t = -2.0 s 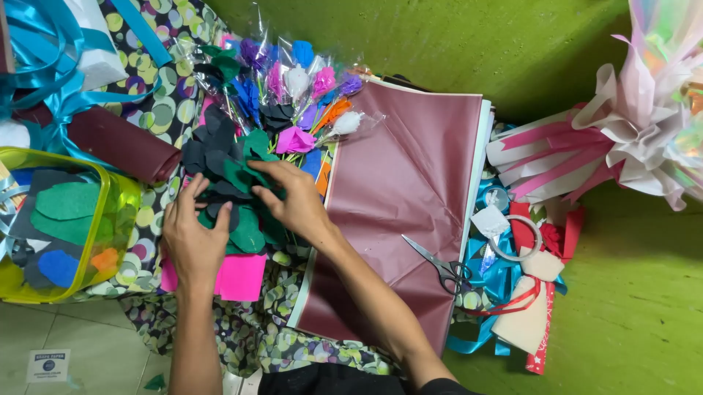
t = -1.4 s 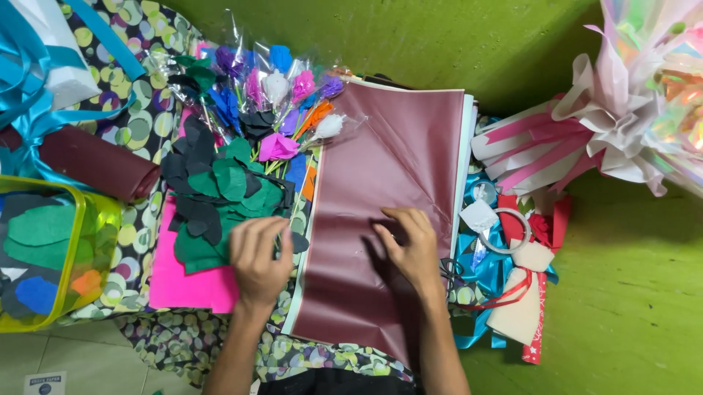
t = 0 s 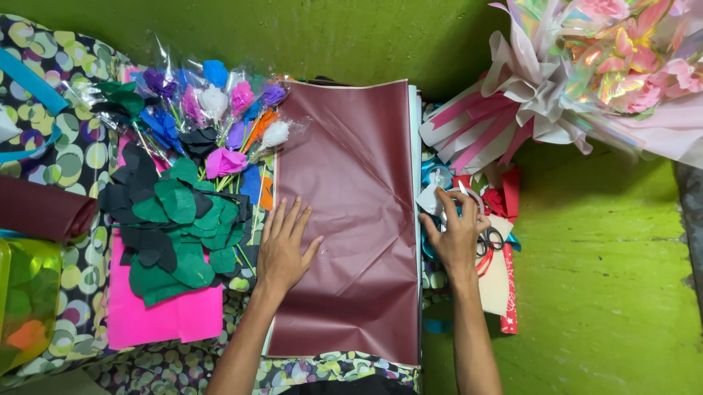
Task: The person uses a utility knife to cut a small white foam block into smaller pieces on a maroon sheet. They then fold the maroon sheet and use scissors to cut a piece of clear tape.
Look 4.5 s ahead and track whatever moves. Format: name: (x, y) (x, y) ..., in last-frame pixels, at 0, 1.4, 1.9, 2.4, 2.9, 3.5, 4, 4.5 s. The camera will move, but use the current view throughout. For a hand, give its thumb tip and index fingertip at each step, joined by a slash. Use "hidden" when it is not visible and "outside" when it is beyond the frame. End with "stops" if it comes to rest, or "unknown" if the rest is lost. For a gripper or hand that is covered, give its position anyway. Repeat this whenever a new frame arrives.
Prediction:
white foam block: (431, 200) (362, 200) (338, 192) (335, 189) (335, 188) (334, 190) (335, 202) (337, 201)
blue utility knife: hidden hidden hidden (449, 209) (449, 209) (515, 251) (406, 234) (392, 222)
black-handled scissors: (484, 230) (484, 230) (456, 223) (457, 225) (466, 224) (464, 211) stops
left hand: (323, 237)/(310, 208) (363, 214)/(350, 190) (337, 199)/(333, 180) (339, 205)/(327, 176) (339, 205)/(329, 176) (337, 204)/(329, 176) (337, 217)/(329, 187) (339, 216)/(331, 188)
right hand: (421, 215)/(439, 191) (380, 232)/(386, 207) (455, 241)/(456, 240) (445, 244)/(453, 236) (460, 247)/(470, 242) (521, 256)/(526, 253) (413, 252)/(410, 236) (400, 243)/(383, 233)

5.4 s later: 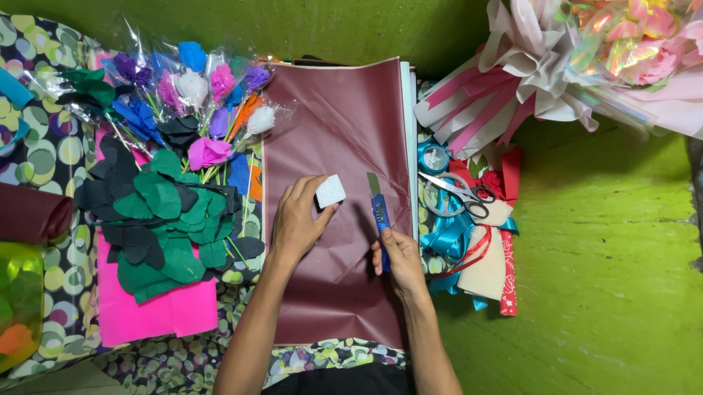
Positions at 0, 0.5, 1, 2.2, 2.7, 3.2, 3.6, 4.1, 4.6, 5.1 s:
blue utility knife: (380, 217) (375, 219) (357, 215) (358, 226) (356, 226) (352, 220) (352, 214) (351, 216) (349, 220) (349, 227)
left hand: (335, 207)/(326, 179) (335, 210)/(320, 178) (338, 204)/(326, 182) (337, 197)/(328, 181) (333, 195)/(330, 182) stops
right hand: (384, 227)/(372, 246) (375, 234)/(368, 233) (368, 233)/(351, 232) (363, 252)/(357, 242) (361, 247)/(354, 247) (357, 239)/(352, 247) (359, 232)/(354, 244) (357, 235)/(352, 245) (354, 236)/(349, 249) (354, 244)/(351, 257)

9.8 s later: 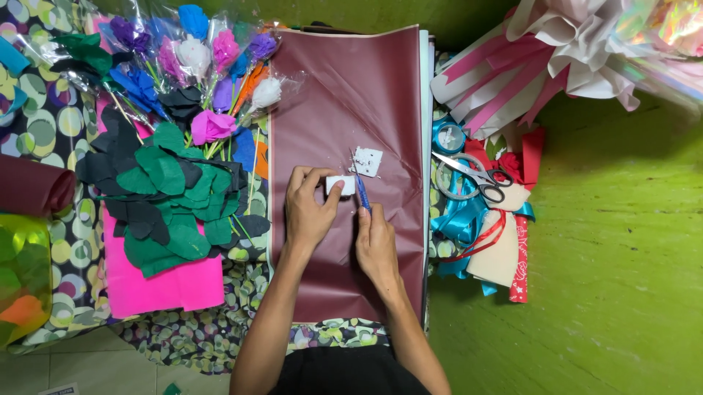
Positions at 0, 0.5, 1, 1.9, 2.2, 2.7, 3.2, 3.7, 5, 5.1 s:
blue utility knife: (362, 193) (359, 203) (360, 210) (358, 210) (358, 204) (360, 212) (356, 209) (359, 216) stops
right hand: (366, 210)/(361, 219) (364, 224)/(359, 232) (364, 230)/(358, 240) (362, 228)/(360, 238) (361, 217)/(360, 230) (363, 232)/(359, 243) (357, 224)/(357, 238) (361, 235)/(361, 248) (363, 231)/(359, 240) (364, 231)/(360, 240)

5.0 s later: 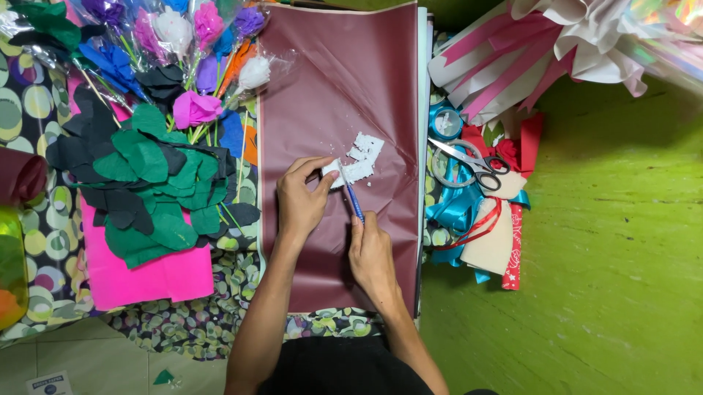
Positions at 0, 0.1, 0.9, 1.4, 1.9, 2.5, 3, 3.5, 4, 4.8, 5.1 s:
right hand: (357, 220)/(353, 229) (358, 220)/(354, 229) (356, 215)/(353, 227) (355, 213)/(355, 226) (353, 202)/(354, 215) (354, 216)/(351, 227) (353, 213)/(351, 226) (349, 217)/(352, 231) (349, 222)/(353, 235) (351, 215)/(348, 226) (352, 213)/(351, 227)

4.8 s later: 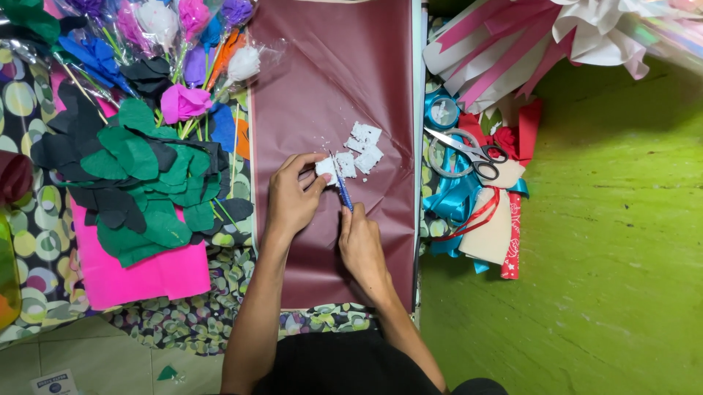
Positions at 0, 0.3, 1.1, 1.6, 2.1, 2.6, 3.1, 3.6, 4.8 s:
white foam block: (326, 170) (326, 170) (326, 170) (326, 168) (326, 169) (322, 169) (303, 174) stops
blue utility knife: (344, 191) (346, 192) (344, 199) (347, 198) (342, 201) (344, 208) (361, 205) (427, 177) (427, 187)
small white foam slice: (346, 165) (346, 165) (346, 165) (346, 165) (346, 165) (346, 165) (353, 165) (349, 166) (393, 155)
left hand: (329, 177)/(325, 157) (328, 177)/(325, 157) (327, 175)/(325, 158) (327, 174)/(324, 156) (327, 175)/(324, 157) (322, 172)/(319, 154) (305, 179)/(303, 161) (310, 180)/(302, 159) (313, 181)/(300, 163)
right hand: (347, 208)/(345, 220) (348, 206)/(347, 220) (347, 216)/(344, 229) (348, 215)/(346, 229) (344, 216)/(343, 230) (345, 222)/(345, 236) (363, 224)/(359, 235) (415, 191)/(433, 180) (372, 154)/(358, 124)

